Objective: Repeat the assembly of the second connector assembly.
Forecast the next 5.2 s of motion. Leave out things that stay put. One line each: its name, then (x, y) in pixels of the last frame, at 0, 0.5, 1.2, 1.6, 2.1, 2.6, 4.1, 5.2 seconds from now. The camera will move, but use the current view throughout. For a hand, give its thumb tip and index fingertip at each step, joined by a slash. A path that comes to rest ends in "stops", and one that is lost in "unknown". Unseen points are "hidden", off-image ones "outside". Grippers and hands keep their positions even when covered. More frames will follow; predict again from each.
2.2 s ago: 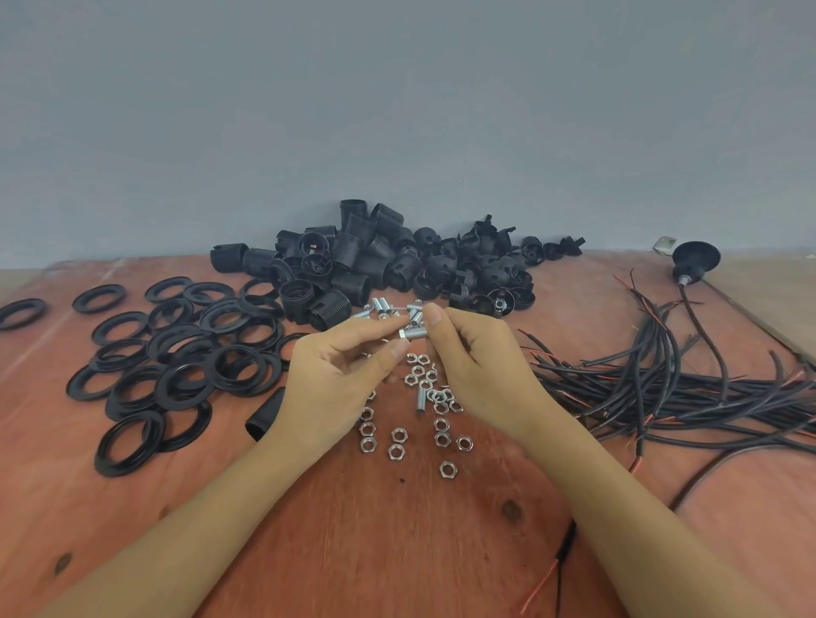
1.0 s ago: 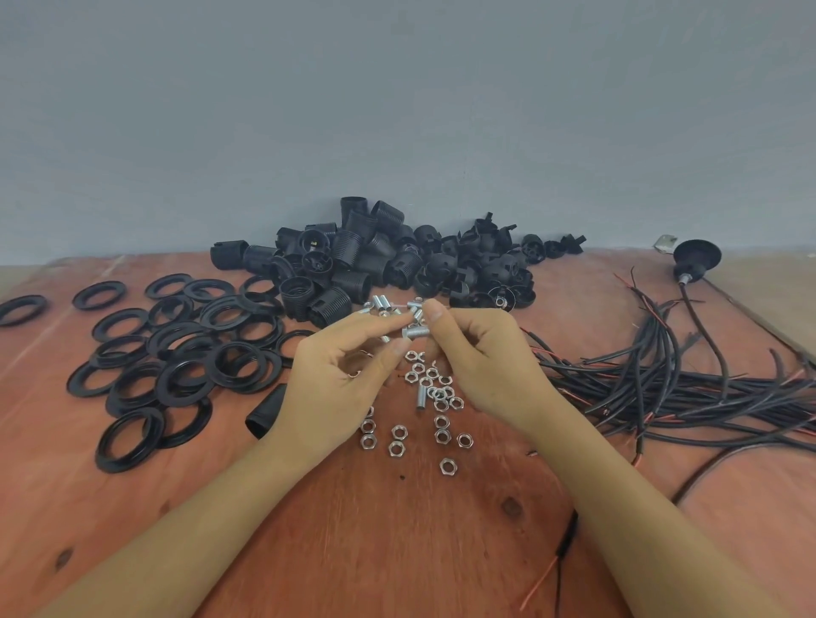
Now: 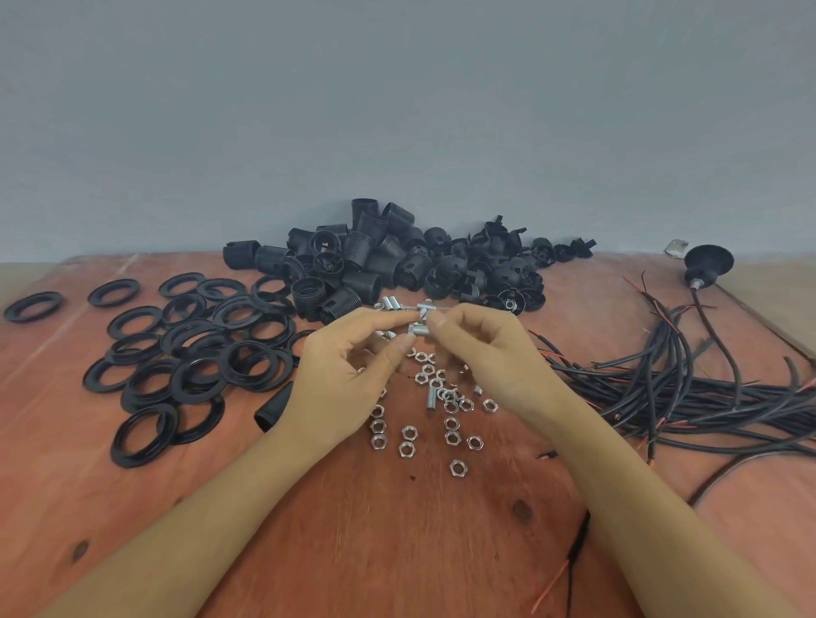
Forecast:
silver hex nut: (412, 330) (413, 332) (416, 337) (412, 335) (413, 338) (397, 321) (406, 335) (417, 341)
threaded metal tube: (420, 330) (425, 334) (428, 338) (420, 336) (422, 339) (407, 318) (408, 333) (420, 341)
black domed socket cap: hidden hidden hidden hidden hidden hidden (432, 318) (435, 342)
left hand: (409, 335)/(418, 312) (409, 335)/(419, 314) (411, 338)/(421, 318) (411, 340)/(421, 318) (409, 343)/(416, 322) (397, 323)/(403, 312) (417, 348)/(406, 324) (411, 347)/(416, 330)
right hand: (431, 300)/(427, 358) (431, 303)/(428, 356) (429, 300)/(428, 366) (423, 307)/(426, 360) (422, 313)/(423, 362) (464, 298)/(456, 315) (431, 316)/(424, 299) (437, 324)/(418, 340)

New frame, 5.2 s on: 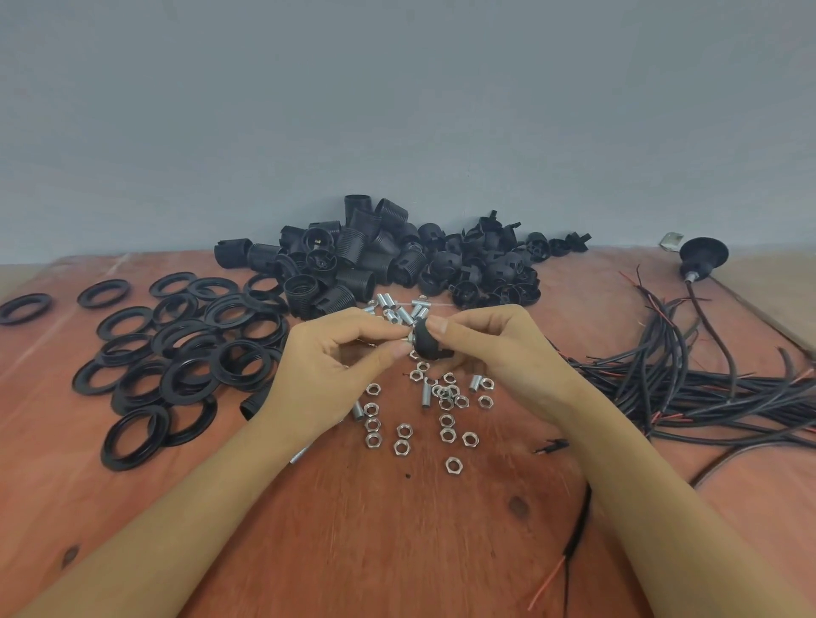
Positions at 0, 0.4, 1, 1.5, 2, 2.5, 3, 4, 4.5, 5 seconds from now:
silver hex nut: (411, 338) (416, 344) (398, 323) (390, 315) (403, 330) (407, 333) (376, 305) (380, 305) (378, 302) hidden
black domed socket cap: (428, 339) (435, 344) (414, 321) (408, 315) (421, 329) (424, 334) (393, 300) (395, 305) (393, 302) (378, 289)
black two-core cable: (585, 503) (585, 503) (585, 503) (585, 503) (585, 503) (599, 446) (474, 317) (466, 331) (466, 327) (445, 302)
left hand: (405, 344)/(409, 327) (410, 350)/(411, 332) (390, 332)/(393, 319) (386, 324)/(393, 312) (397, 336)/(399, 328) (400, 338)/(402, 330) (370, 311)/(379, 298) (373, 312)/(378, 295) (368, 311)/(372, 299) (347, 295)/(357, 272)
right hand: (430, 320)/(411, 337) (437, 288)/(420, 371) (452, 285)/(440, 275) (465, 281)/(435, 278) (498, 264)/(489, 283) (524, 324)/(531, 332) (446, 308)/(440, 297) (443, 330)/(440, 321) (449, 327)/(443, 312) (446, 310)/(438, 291)

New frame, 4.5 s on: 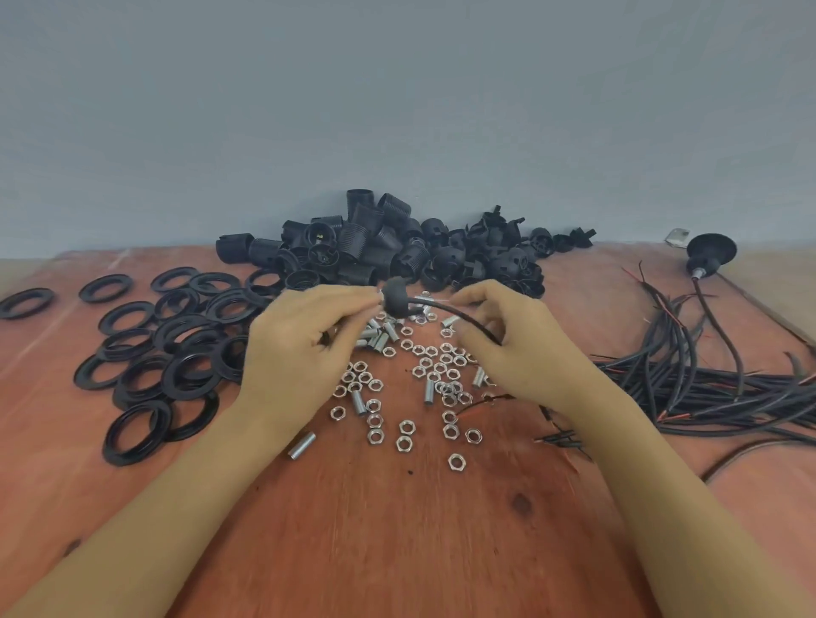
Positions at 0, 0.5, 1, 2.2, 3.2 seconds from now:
black domed socket cap: (396, 297) (381, 283) (424, 303) (409, 347) (402, 366)
black two-core cable: (472, 321) (450, 295) (449, 306) (181, 464) (392, 346)
left hand: (371, 306)/(375, 294) (350, 290)/(360, 266) (377, 299)/(403, 288) (391, 371)/(424, 311) (413, 326)/(414, 358)
right hand: (453, 323)/(447, 307) (450, 306)/(442, 286) (439, 313)/(426, 306) (422, 341)/(425, 315) (424, 319)/(432, 286)

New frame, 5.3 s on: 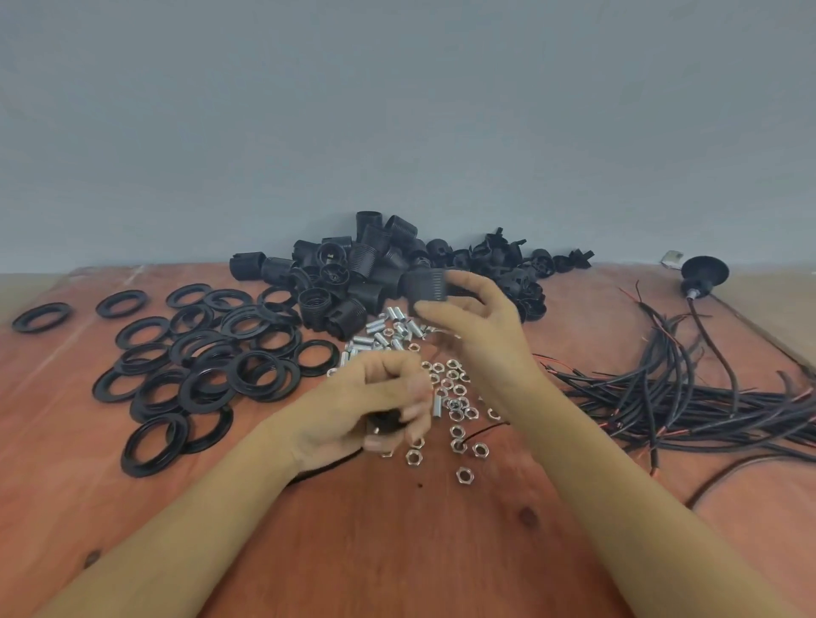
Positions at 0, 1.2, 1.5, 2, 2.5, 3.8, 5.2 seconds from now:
black domed socket cap: (385, 419) (373, 364) (370, 362) (374, 361) (372, 361) (369, 360) (366, 373)
black two-core cable: (325, 468) (394, 346) (387, 355) (393, 344) (390, 345) (386, 344) (264, 458)
black threaded socket body: (426, 287) (458, 346) (457, 345) (457, 346) (452, 349) (447, 351) (456, 346)
left hand: (445, 386)/(411, 409) (419, 337)/(423, 352) (415, 333)/(422, 355) (418, 336)/(426, 336) (414, 330)/(411, 348) (410, 331)/(413, 347) (409, 347)/(410, 351)
right hand: (416, 307)/(437, 281) (455, 327)/(427, 321) (455, 325)/(428, 313) (454, 326)/(428, 318) (448, 328)/(427, 317) (441, 328)/(420, 324) (428, 344)/(436, 314)

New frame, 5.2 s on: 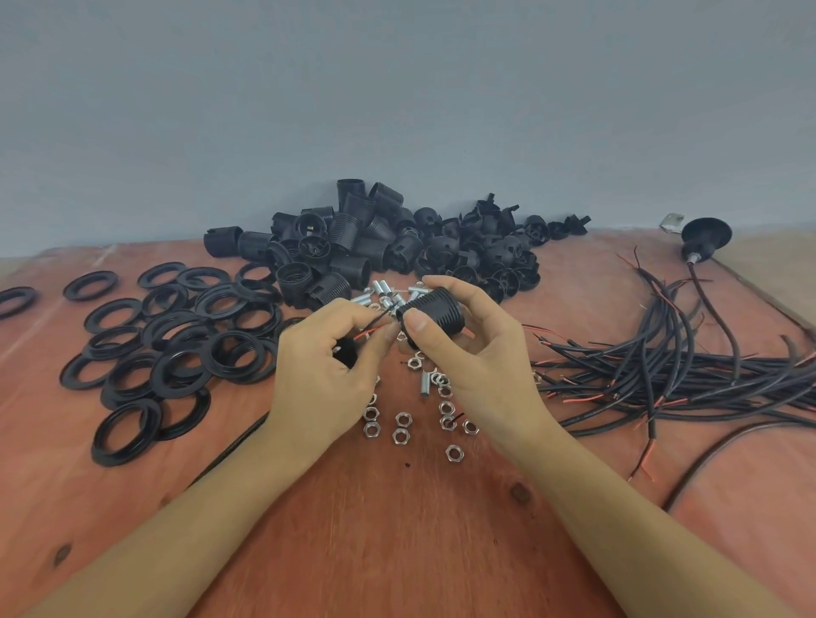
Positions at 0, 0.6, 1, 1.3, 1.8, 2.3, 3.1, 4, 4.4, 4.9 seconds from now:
black domed socket cap: (345, 350) (346, 346) (348, 352) (336, 341) (344, 347) (342, 344) (368, 356) (375, 364) stops
black two-core cable: (236, 443) (199, 478) (219, 462) (196, 475) (217, 457) (216, 462) (229, 448) hidden hidden (227, 463)
black threaded socket body: (431, 316) (430, 319) (428, 322) (422, 315) (420, 314) (425, 313) (440, 330) stops
left hand: (391, 321)/(392, 325) (390, 316)/(394, 316) (389, 320)/(391, 317) (382, 305)/(388, 307) (381, 309)/(387, 312) (390, 304)/(393, 307) (408, 325)/(409, 328) (406, 328)/(408, 328) (407, 326)/(413, 322) (409, 332)/(410, 335)
right hand: (410, 317)/(417, 284) (426, 298)/(415, 284) (415, 309)/(417, 285) (431, 297)/(410, 285) (426, 295)/(408, 284) (429, 294)/(404, 293) (447, 285)/(410, 319) (454, 285)/(409, 322) (459, 285)/(412, 321) (457, 286)/(416, 323)

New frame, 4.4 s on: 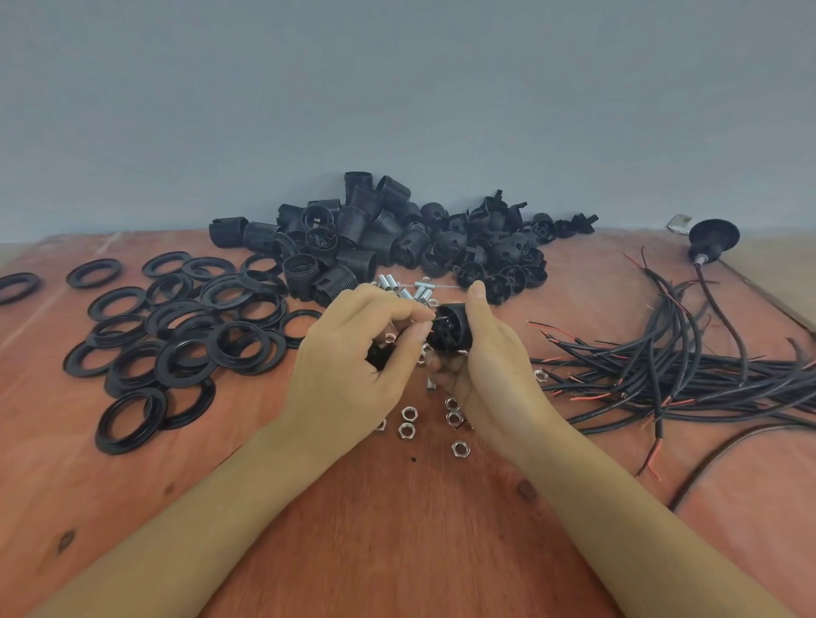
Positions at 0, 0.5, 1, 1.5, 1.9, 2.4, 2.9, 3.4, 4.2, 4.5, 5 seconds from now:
black threaded socket body: (449, 327) (448, 329) (443, 331) (446, 334) (444, 334) (446, 336) (445, 337) (441, 341) (439, 343) (436, 337) (437, 336)
left hand: (416, 320)/(423, 316) (418, 326)/(419, 329) (409, 324)/(411, 328) (417, 327)/(416, 331) (417, 325)/(412, 327) (417, 321)/(412, 326) (420, 326)/(417, 333) (422, 331)/(416, 337) (420, 331)/(416, 337) (407, 320)/(408, 327) (410, 320)/(412, 325)
right hand: (469, 280)/(421, 315) (467, 281)/(424, 317) (451, 281)/(428, 318) (448, 283)/(443, 313) (446, 283)/(436, 316) (453, 293)/(418, 325) (456, 290)/(422, 325) (455, 287)/(436, 322) stops

